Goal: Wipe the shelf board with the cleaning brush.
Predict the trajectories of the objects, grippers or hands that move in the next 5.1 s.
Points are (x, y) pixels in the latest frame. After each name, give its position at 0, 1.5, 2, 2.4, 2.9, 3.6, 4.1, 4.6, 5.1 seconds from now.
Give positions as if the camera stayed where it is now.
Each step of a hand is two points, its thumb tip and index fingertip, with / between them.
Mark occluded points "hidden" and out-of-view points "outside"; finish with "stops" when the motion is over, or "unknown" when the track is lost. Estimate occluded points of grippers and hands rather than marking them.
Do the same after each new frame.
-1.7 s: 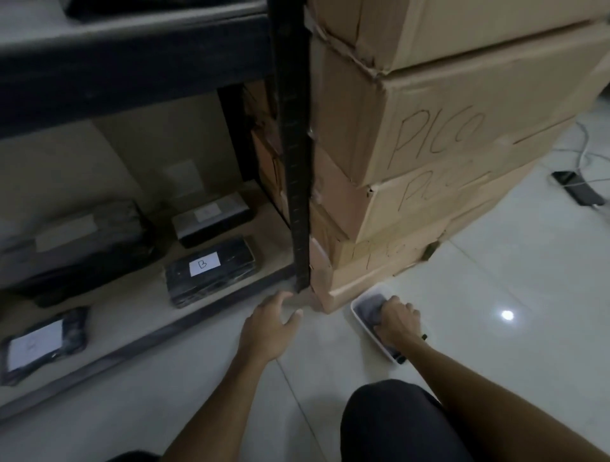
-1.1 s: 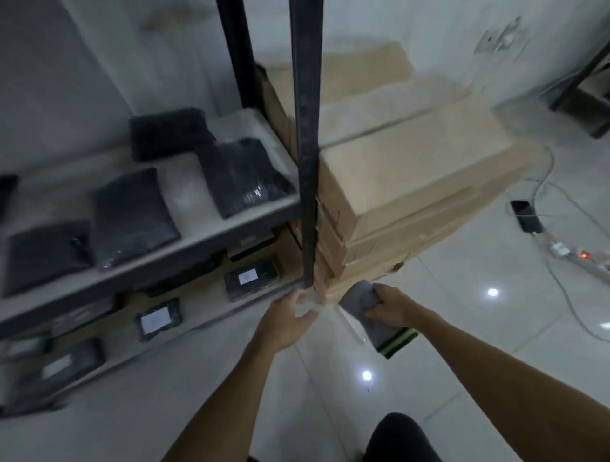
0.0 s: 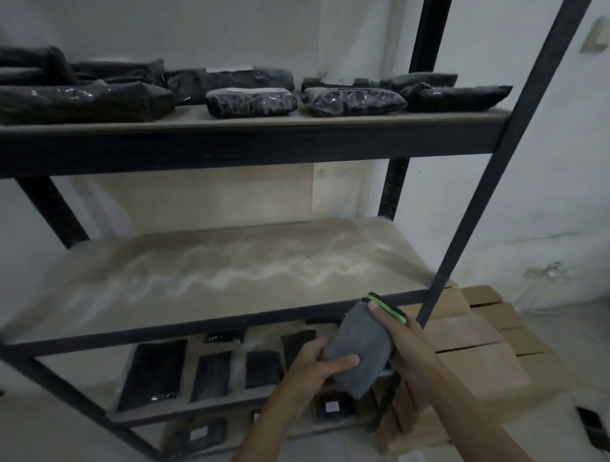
gray cloth-like cleaning brush with green and black stripes: (363, 346) (357, 249) (370, 234) (375, 222) (336, 249) (314, 242) (316, 229) (301, 234) (293, 234)
left hand: (364, 357)/(354, 348) (243, 289)/(231, 292) (231, 287)/(227, 279) stops
right hand: (371, 305)/(366, 310) (349, 247)/(354, 238) (371, 238)/(377, 232) (375, 219)/(380, 220) (335, 252)/(336, 248) (315, 246)/(314, 243) (317, 232)/(317, 229) (302, 237)/(299, 234) (294, 235)/(291, 232)

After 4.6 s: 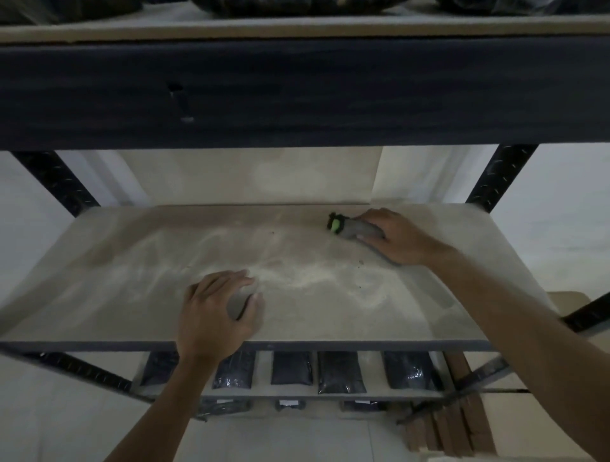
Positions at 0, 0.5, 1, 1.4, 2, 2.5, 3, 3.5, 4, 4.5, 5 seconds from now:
gray cloth-like cleaning brush with green and black stripes: (357, 229) (345, 226) (417, 204) (449, 200) (443, 264) (445, 237) (382, 323) (439, 242) (365, 315) (424, 236) (340, 342)
right hand: (358, 235)/(353, 227) (348, 230)/(342, 223) (420, 209)/(419, 204) (450, 197)/(449, 193) (445, 273)/(436, 260) (447, 244)/(448, 235) (387, 321)/(379, 312) (439, 245)/(442, 244) (370, 324)/(363, 310) (434, 250)/(437, 241) (342, 348)/(336, 331)

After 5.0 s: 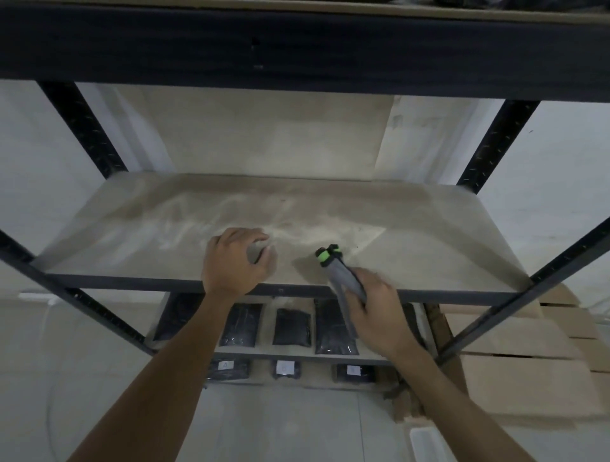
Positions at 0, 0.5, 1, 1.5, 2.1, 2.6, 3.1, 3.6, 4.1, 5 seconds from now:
gray cloth-like cleaning brush with green and black stripes: (342, 281) (421, 205) (398, 208) (390, 205) (363, 218) (358, 212) (358, 186) (326, 175) (290, 173) (286, 169)
left hand: (269, 248)/(266, 240) (212, 237)/(207, 229) (215, 241)/(205, 226) (214, 242)/(205, 229) (214, 243)/(206, 230) (214, 244)/(205, 230) (213, 243)/(206, 230) (210, 242)/(204, 230) stops
right hand: (344, 285)/(339, 274) (422, 197)/(423, 192) (402, 191)/(401, 184) (384, 211)/(389, 185) (363, 223)/(363, 200) (356, 216)/(356, 194) (355, 191)/(356, 175) (327, 180)/(324, 165) (294, 178)/(284, 165) (291, 176)/(279, 165)

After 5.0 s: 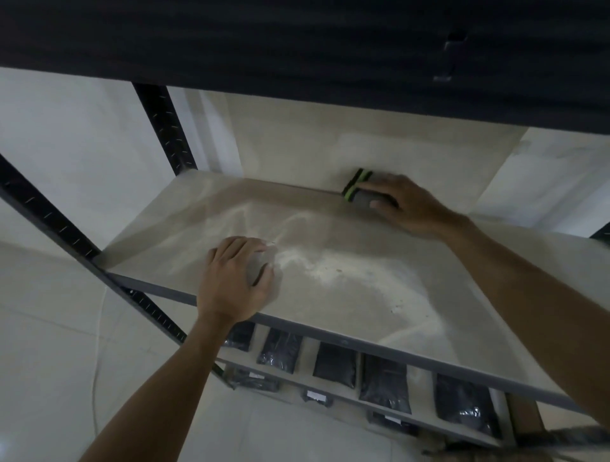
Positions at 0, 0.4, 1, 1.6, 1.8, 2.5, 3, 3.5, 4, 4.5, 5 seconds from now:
gray cloth-like cleaning brush with green and black stripes: (367, 191) (367, 245) (421, 253) (461, 288) (515, 265) (461, 274) (395, 295) (444, 253) (327, 316) (451, 241) (331, 249)
left hand: (269, 266)/(265, 250) (268, 267)/(265, 250) (269, 268)/(265, 253) (271, 268)/(264, 254) (271, 268)/(264, 255) (247, 263)/(248, 251) (241, 266)/(242, 254) (237, 264)/(238, 253) stops
right hand: (372, 201)/(359, 185) (377, 250)/(356, 233) (427, 262)/(409, 239) (470, 300)/(451, 271) (515, 268)/(515, 245) (457, 287)/(463, 262) (389, 309)/(395, 283) (437, 261)/(445, 245) (320, 336)/(324, 301) (447, 246)/(463, 227) (331, 257)/(326, 240)

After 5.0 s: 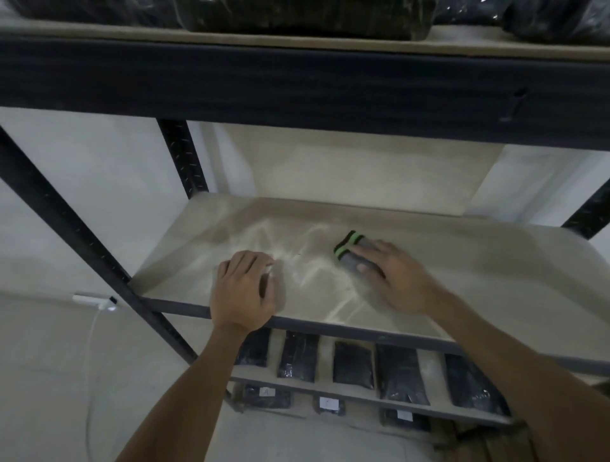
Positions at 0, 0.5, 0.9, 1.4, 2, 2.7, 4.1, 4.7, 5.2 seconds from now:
gray cloth-like cleaning brush with green and black stripes: (357, 254) (347, 233) (338, 217) (320, 227) (313, 205) (359, 207) (384, 236) (386, 243) (318, 268)
left hand: (270, 273)/(269, 268) (270, 274)/(270, 267) (270, 275)/(270, 266) (270, 276)/(270, 265) (270, 276)/(269, 265) (267, 277)/(266, 266) (268, 278)/(268, 264) (218, 263)/(221, 256) (211, 261)/(214, 257)
right hand: (361, 262)/(351, 247) (350, 240)/(338, 229) (341, 225)/(329, 216) (328, 233)/(312, 225) (321, 215)/(307, 203) (362, 217)/(350, 207) (389, 246)/(384, 233) (384, 251)/(388, 234) (320, 282)/(314, 260)

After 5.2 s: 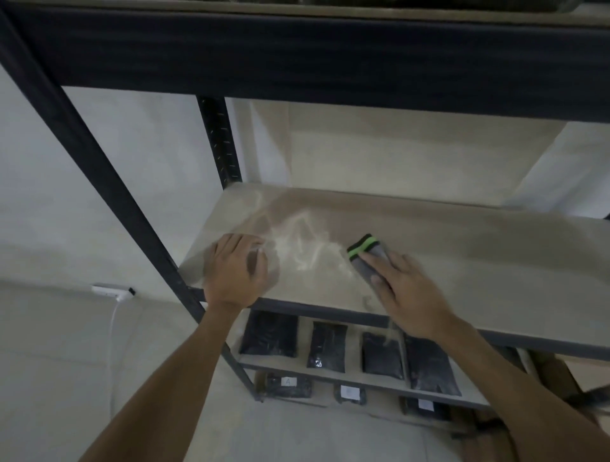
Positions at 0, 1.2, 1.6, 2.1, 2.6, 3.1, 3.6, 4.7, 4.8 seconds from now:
gray cloth-like cleaning brush with green and black stripes: (370, 259) (399, 264) (370, 269) (335, 305) (331, 291) (359, 208) (329, 198) (307, 219) (322, 192)
left hand: (259, 251)/(259, 247) (258, 255)/(257, 247) (257, 254)/(257, 247) (258, 254)/(258, 247) (209, 250)/(204, 285) (89, 172)/(128, 180) (107, 173)/(151, 205) (109, 172)/(139, 211) (108, 169)/(138, 211)
right hand: (374, 273)/(363, 251) (405, 277)/(400, 256) (374, 284)/(364, 259) (336, 322)/(329, 295) (330, 306)/(328, 274) (358, 218)/(354, 196) (327, 209)/(332, 205) (311, 223)/(315, 225) (326, 201)/(331, 202)

